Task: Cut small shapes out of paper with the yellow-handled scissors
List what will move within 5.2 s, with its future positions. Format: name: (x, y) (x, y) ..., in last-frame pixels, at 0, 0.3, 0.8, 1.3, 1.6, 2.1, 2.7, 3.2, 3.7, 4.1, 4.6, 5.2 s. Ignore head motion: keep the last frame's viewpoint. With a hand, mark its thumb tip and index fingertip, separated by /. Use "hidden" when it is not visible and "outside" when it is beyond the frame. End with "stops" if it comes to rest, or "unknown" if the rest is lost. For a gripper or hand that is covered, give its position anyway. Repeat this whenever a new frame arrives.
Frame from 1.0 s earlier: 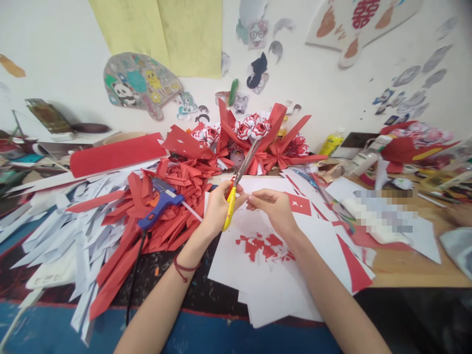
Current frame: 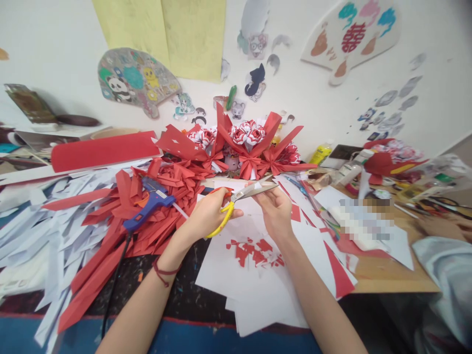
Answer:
yellow-handled scissors: (236, 198) (236, 197) (237, 197) (242, 197) (243, 199) (244, 200) (230, 186) (228, 184) (224, 182) (235, 196) stops
small white paper piece: (258, 186) (257, 186) (257, 185) (259, 186) (259, 186) (259, 186) (247, 190) (241, 198) (245, 196) (259, 185) stops
left hand: (240, 211)/(228, 204) (240, 212)/(228, 205) (242, 210)/(228, 206) (248, 209)/(235, 209) (250, 210)/(239, 210) (253, 210)/(240, 212) (241, 195)/(236, 201) (242, 198)/(235, 194) (239, 194)/(230, 192) (239, 209)/(229, 201) (239, 210)/(226, 204) (242, 208)/(230, 207)
right hand: (259, 192)/(259, 187) (258, 193)/(258, 187) (257, 192)/(258, 189) (260, 190)/(261, 191) (259, 191)/(260, 192) (257, 192)/(260, 193) (253, 192)/(250, 191) (243, 199)/(244, 210) (246, 199)/(247, 198) (262, 190)/(263, 187) (258, 193)/(260, 188) (260, 191)/(262, 191)

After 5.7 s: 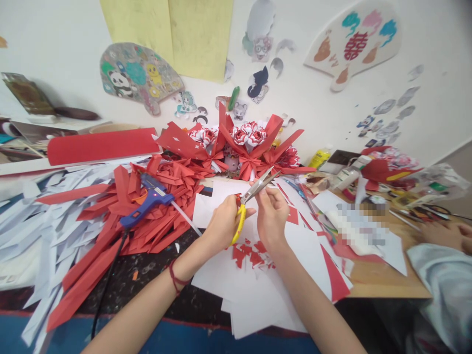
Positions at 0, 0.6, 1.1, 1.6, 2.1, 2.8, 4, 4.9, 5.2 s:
yellow-handled scissors: (244, 200) (244, 199) (236, 197) (236, 197) (238, 197) (244, 199) (238, 194) (225, 184) (226, 185)
small white paper piece: (262, 185) (260, 186) (261, 184) (260, 185) (260, 185) (262, 185) (258, 187) (242, 196) (240, 197)
left hand: (252, 209)/(241, 211) (251, 207)/(240, 212) (241, 206)/(231, 204) (241, 209)/(229, 204) (243, 209)/(231, 207) (251, 210)/(241, 211) (245, 201)/(237, 208) (240, 196)/(234, 193) (240, 199)/(234, 192)
right hand: (262, 190)/(263, 193) (261, 191)/(262, 191) (261, 193)/(262, 192) (258, 194)/(259, 188) (259, 194)/(261, 193) (261, 192)/(263, 193) (261, 192)/(260, 193) (244, 201)/(245, 203) (241, 203)/(242, 205)

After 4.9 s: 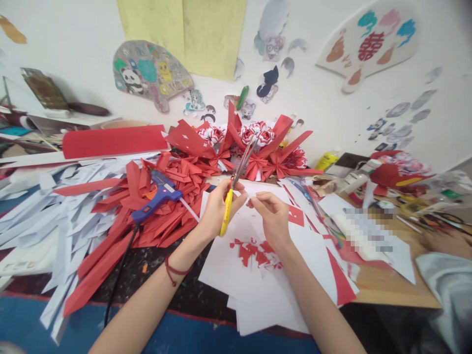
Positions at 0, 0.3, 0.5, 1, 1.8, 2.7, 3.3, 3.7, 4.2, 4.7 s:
yellow-handled scissors: (234, 183) (235, 184) (237, 187) (242, 191) (236, 184) (234, 182) (241, 197) stops
small white paper piece: (251, 195) (248, 196) (249, 195) (249, 199) (250, 196) (250, 197) (264, 189) stops
left hand: (249, 195)/(243, 191) (249, 198)/(243, 191) (250, 200)/(243, 192) (250, 203)/(247, 194) (252, 200)/(244, 194) (248, 197)/(240, 191) (243, 211)/(233, 201) (246, 212)/(234, 201) stops
right hand: (253, 201)/(254, 202) (249, 202)/(251, 204) (251, 201)/(252, 200) (252, 201)/(250, 207) (254, 199)/(253, 200) (251, 202)/(251, 201) (266, 196)/(268, 192) stops

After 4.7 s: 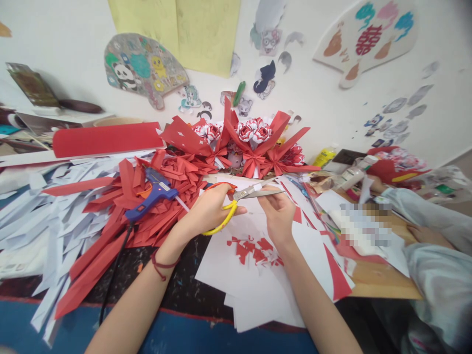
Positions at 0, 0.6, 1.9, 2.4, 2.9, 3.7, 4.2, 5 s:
yellow-handled scissors: (238, 195) (244, 194) (247, 197) (248, 196) (231, 185) (227, 180) (232, 182) (250, 195)
small white paper piece: (258, 187) (263, 183) (269, 186) (266, 184) (260, 190) (249, 193) (249, 195) (273, 186)
left hand: (245, 210)/(232, 198) (250, 204)/(239, 200) (254, 207)/(241, 203) (254, 207)/(243, 205) (249, 191)/(242, 190) (248, 194)/(241, 191) (248, 195)/(241, 190) (255, 207)/(247, 202)
right hand: (259, 195)/(262, 190) (264, 191)/(264, 187) (270, 189)/(269, 188) (268, 190)/(266, 188) (262, 192)/(260, 193) (251, 200)/(251, 200) (250, 202)/(251, 200) (271, 190)/(272, 190)

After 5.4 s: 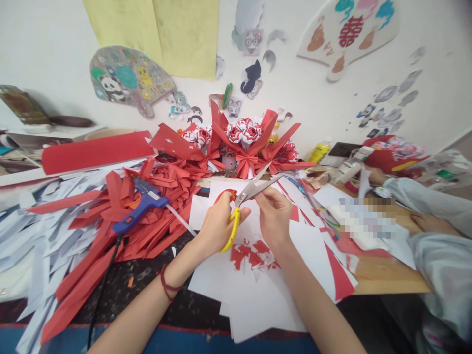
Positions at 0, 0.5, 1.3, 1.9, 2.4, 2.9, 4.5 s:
yellow-handled scissors: (240, 199) (240, 199) (239, 199) (237, 199) (237, 200) (236, 201) (269, 186)
small white paper piece: (258, 187) (257, 187) (257, 186) (259, 187) (260, 190) (260, 190) (333, 193)
left hand: (247, 209)/(237, 207) (246, 210)/(238, 208) (245, 210)/(237, 209) (242, 210)/(233, 205) (241, 210)/(230, 200) (241, 210)/(227, 201) (268, 188)/(265, 186)
right hand: (255, 193)/(256, 195) (253, 194)/(255, 195) (254, 194)/(256, 196) (256, 195)/(256, 196) (258, 197)/(260, 195) (259, 198)/(261, 193) (341, 195)/(337, 200)

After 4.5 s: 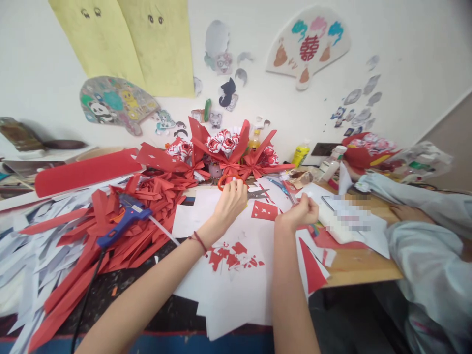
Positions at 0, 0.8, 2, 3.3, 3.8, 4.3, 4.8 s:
yellow-handled scissors: (243, 192) hidden (192, 186) (196, 188) (197, 188) stops
small white paper piece: (301, 194) (268, 184) hidden hidden hidden hidden hidden
right hand: (307, 194)/(305, 199) (268, 186)/(269, 187) (262, 210)/(261, 213) (258, 208)/(259, 210) (259, 220)/(259, 224) (257, 235)/(250, 238) (246, 236)/(243, 234)

